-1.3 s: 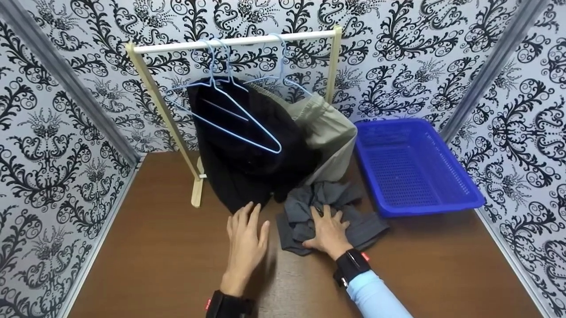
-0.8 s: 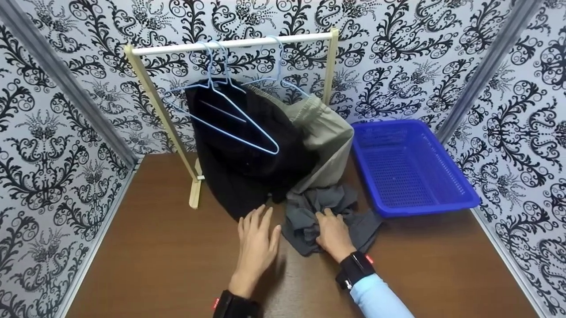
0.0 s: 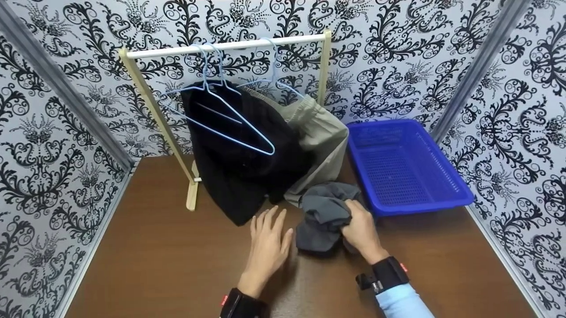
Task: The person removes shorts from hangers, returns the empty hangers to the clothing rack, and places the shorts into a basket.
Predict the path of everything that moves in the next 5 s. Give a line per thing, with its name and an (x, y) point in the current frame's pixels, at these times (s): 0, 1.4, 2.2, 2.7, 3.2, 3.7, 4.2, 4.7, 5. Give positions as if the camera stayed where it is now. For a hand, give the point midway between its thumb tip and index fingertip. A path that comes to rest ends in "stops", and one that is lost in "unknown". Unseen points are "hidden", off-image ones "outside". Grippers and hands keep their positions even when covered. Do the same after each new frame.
gray shorts: (329, 216) (392, 155) (417, 154) (407, 165) (403, 168) (405, 174) stops
left hand: (290, 221) (301, 217) (301, 219) (301, 218) (298, 219) (296, 220) (293, 219) (287, 213) (285, 211)
right hand: (347, 215) (412, 155) (436, 154) (426, 169) (413, 176) (396, 183) (391, 177) (370, 173) (356, 181)

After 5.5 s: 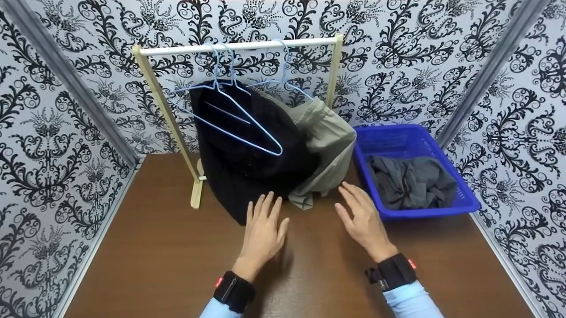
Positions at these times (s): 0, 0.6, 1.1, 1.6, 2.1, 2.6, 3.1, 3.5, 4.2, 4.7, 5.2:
left hand: (286, 210) (278, 208) (273, 207) (267, 204) (267, 202) (264, 203) stops
right hand: (340, 198) (326, 198) (322, 181) (314, 154) (308, 134) (298, 130) (292, 132) (286, 137) (289, 137) (297, 136) (302, 133)

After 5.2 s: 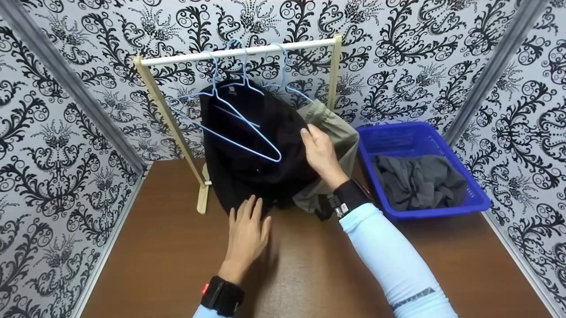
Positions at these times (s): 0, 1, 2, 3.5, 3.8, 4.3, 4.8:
black shorts: (258, 148) (260, 148) (268, 162) (296, 189) (301, 194) (304, 203) (300, 215)
light blue wire hanger: (247, 102) (252, 101) (270, 123) (298, 161) (305, 166) (308, 174) (301, 192)
left hand: (266, 210) (266, 211) (265, 212) (269, 202) (270, 198) (268, 186) (266, 180)
right hand: (304, 136) (312, 138) (327, 156) (359, 187) (366, 191) (370, 198) (366, 210)

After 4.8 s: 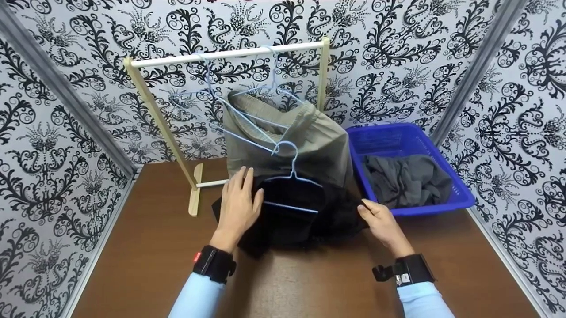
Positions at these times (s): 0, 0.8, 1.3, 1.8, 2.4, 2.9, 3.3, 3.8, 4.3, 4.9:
light blue wire hanger: (292, 192) (289, 196) (294, 201) (300, 208) (302, 212) (303, 211) (304, 209) (302, 207) stops
left hand: (258, 181) (250, 189) (253, 192) (259, 195) (257, 200) (255, 199) (248, 192) (241, 183) (235, 183) (237, 186)
right hand: (356, 209) (353, 212) (346, 212) (346, 225) (348, 234) stops

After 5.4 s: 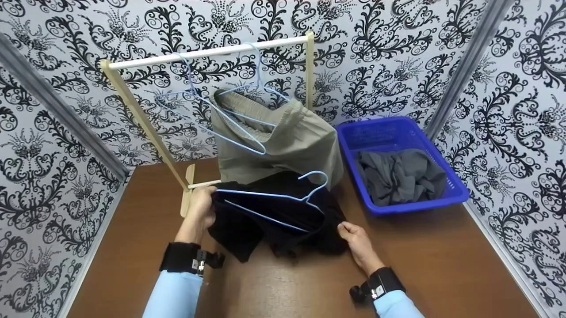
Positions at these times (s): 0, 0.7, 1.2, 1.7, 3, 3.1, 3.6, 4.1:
left hand: (220, 192) (230, 195) (234, 200) (241, 207) (266, 195) (269, 194) (275, 194) (275, 196)

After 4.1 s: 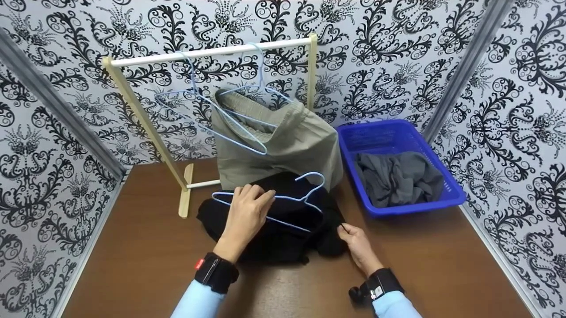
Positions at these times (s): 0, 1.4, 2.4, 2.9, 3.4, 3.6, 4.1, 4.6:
light blue wire hanger: (287, 208) (278, 209) (264, 207) (254, 202) (247, 200) (248, 199) (256, 199) (274, 202)
left hand: (276, 196) (263, 198) (245, 194) (233, 192) (225, 189) (225, 189) (232, 190) (249, 191)
right hand: (339, 234) (341, 232) (340, 231) (339, 229) (337, 228) (337, 228) (344, 211) (341, 211)

